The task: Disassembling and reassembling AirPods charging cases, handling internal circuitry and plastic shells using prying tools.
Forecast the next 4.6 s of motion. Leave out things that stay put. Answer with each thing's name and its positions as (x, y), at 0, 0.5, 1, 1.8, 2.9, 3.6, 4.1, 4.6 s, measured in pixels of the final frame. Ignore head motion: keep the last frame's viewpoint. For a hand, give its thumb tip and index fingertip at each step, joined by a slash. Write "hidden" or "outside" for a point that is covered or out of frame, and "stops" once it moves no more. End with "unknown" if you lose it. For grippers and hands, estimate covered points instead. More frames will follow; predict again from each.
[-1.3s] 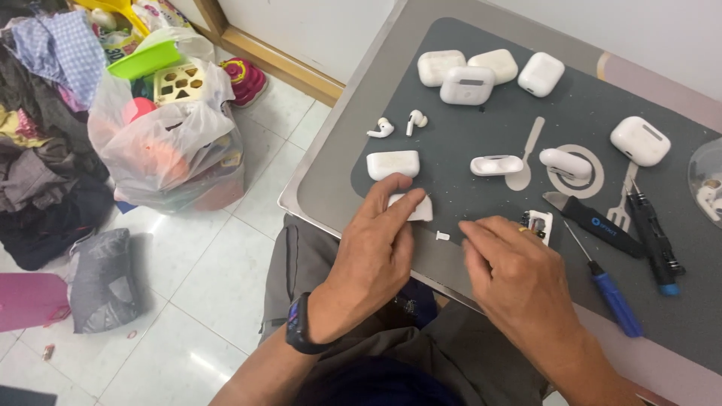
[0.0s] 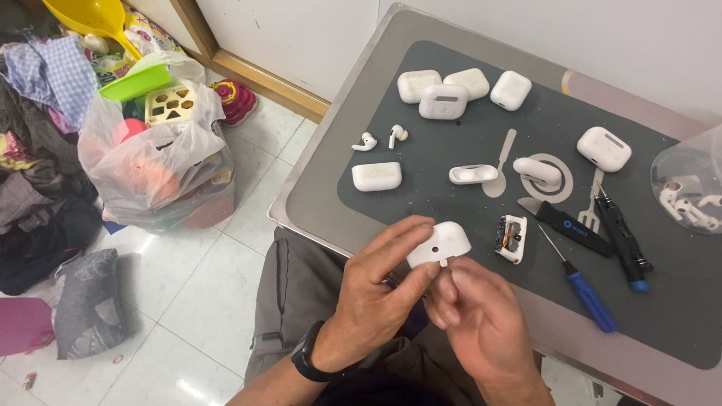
empty white AirPods case shell: (440, 244) (446, 233) (458, 242) (475, 228) (534, 206) (524, 216) (525, 212) (524, 204)
small white plastic button piece: (443, 263) (453, 260) (459, 261) (471, 262) hidden (496, 210) (503, 208) (484, 202)
left hand: (432, 263)/(432, 229) (439, 253)/(446, 229) (464, 268)/(476, 266) (459, 225)/(465, 220) (439, 261)/(439, 269) (487, 200)/(497, 210) (494, 202)/(500, 213) (490, 191)/(492, 209)
right hand: (455, 272)/(456, 301) (459, 267)/(449, 261) (468, 268)/(458, 275) (458, 270)/(502, 209) (528, 252)/(525, 159) (529, 256)/(506, 173) (518, 259)/(514, 169) (518, 246)/(519, 162)

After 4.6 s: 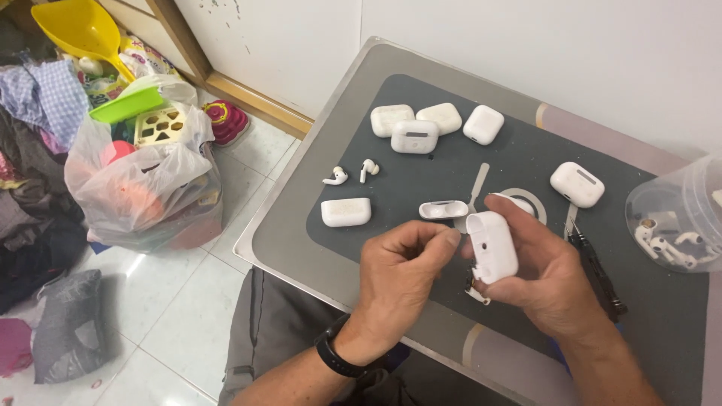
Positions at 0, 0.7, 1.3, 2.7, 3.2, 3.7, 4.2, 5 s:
empty white AirPods case shell: (492, 246) (469, 245) (513, 217) (503, 232) (499, 235) (504, 238) (497, 237) (495, 247)
small white plastic button piece: (448, 246) (424, 236) hidden (484, 226) hidden hidden hidden hidden
left hand: (453, 235)/(455, 254) (406, 264)/(411, 250) (410, 235)/(412, 249) (472, 220)/(477, 230) (482, 228)/(481, 255) (471, 234)/(467, 259) (472, 233)/(470, 257) (479, 243)/(480, 259)
right hand: (485, 289)/(488, 202) (466, 278)/(463, 218) (511, 236)/(517, 177) (518, 244)/(496, 203) (513, 247)/(491, 206) (513, 254)/(501, 206) (510, 249)/(496, 207) (507, 260)/(494, 212)

